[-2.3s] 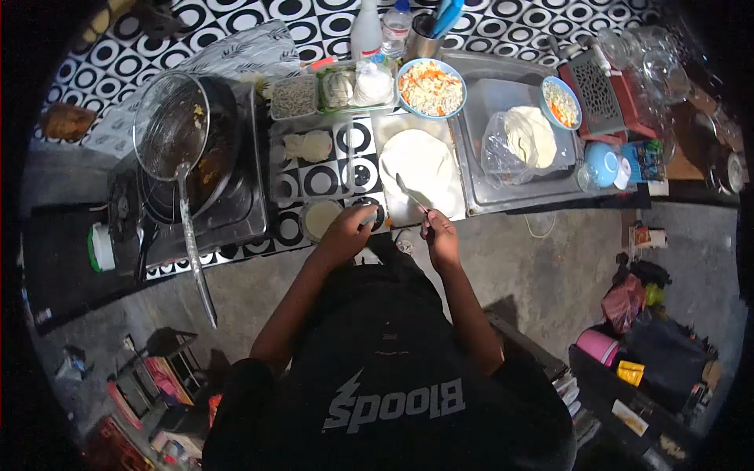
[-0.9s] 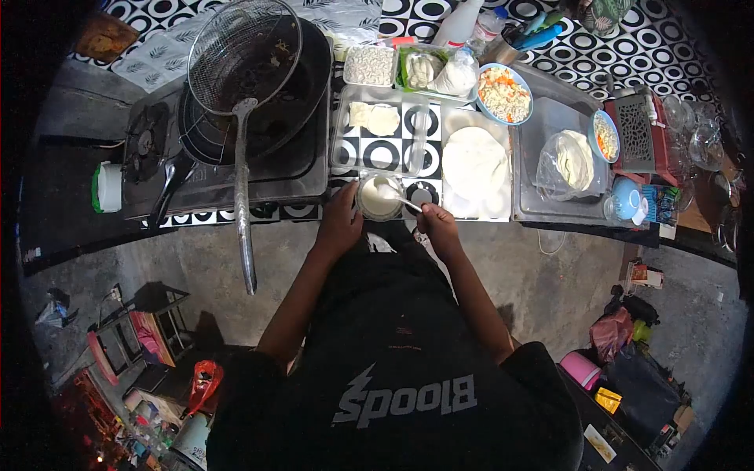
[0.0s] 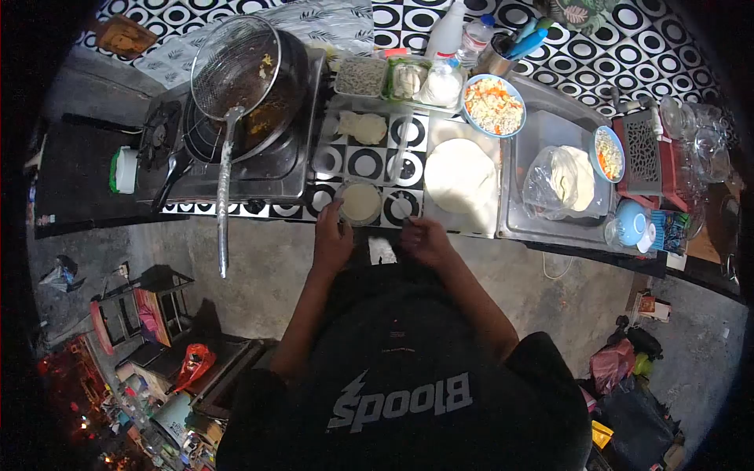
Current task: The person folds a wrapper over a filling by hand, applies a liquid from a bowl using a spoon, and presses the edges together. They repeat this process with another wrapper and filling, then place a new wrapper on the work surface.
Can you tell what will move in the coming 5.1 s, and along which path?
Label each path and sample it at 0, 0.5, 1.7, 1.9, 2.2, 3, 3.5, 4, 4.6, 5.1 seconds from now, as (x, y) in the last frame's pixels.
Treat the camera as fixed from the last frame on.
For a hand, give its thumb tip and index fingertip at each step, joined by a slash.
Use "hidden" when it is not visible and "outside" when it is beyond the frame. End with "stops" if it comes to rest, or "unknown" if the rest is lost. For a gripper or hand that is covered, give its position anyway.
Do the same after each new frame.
metal spoon: (406, 215) (455, 194) (471, 212) (469, 204) (465, 198) (459, 180) (450, 187) (461, 186) (458, 154) (471, 201)
left hand: (347, 224)/(339, 201) (408, 229)/(413, 208) (431, 228)/(430, 203) (431, 227)/(428, 201) (428, 227)/(424, 203) (417, 217)/(425, 192) (420, 216)/(425, 192) (415, 209)/(421, 186) (417, 211)/(423, 185) (421, 215)/(425, 191)
right hand: (412, 217)/(413, 223) (475, 200)/(471, 200) (484, 222)/(479, 217) (486, 211)/(481, 204) (483, 195)/(476, 189) (478, 185)/(476, 183) (466, 190)/(467, 188) (479, 191)/(479, 188) (473, 160)/(472, 158) (487, 203)/(485, 201)

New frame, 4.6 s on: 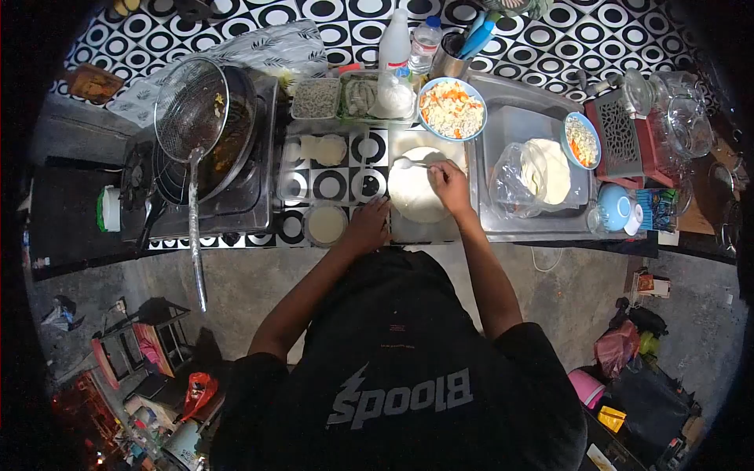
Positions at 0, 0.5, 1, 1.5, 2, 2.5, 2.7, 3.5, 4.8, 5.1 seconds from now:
metal spoon: (418, 165) (437, 210) (420, 161) (418, 204) (438, 160) (377, 224) (345, 228) (337, 228) (342, 225) (379, 208)
left hand: (384, 227)/(387, 200) (388, 230)/(390, 205) (387, 233)/(386, 206) (388, 222)/(388, 198) (386, 220)/(389, 197) (330, 244)/(328, 224) (306, 243)/(298, 220) (308, 247)/(303, 213) (302, 244)/(294, 211) (325, 236)/(319, 203)
right hand: (434, 169)/(434, 166) (454, 210)/(452, 208) (437, 166)/(435, 163) (438, 207)/(436, 206) (451, 166)/(450, 164) (398, 228)/(391, 229) (368, 230)/(363, 229) (355, 234)/(349, 231) (363, 231)/(356, 229) (400, 216)/(392, 211)

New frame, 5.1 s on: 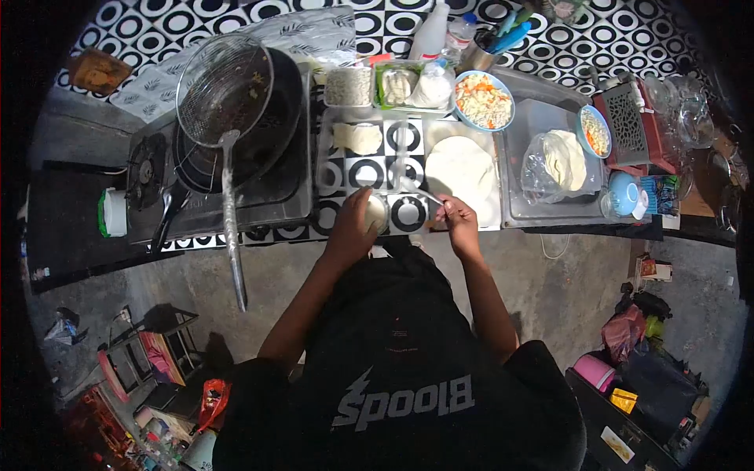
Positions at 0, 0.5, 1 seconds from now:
metal spoon: (424, 194) (452, 159) (465, 152)
left hand: (375, 223)/(368, 190) (445, 209)/(450, 185) (452, 201)/(454, 178)
right hand: (446, 202)/(436, 198) (471, 166)/(464, 161) (481, 160)/(475, 154)

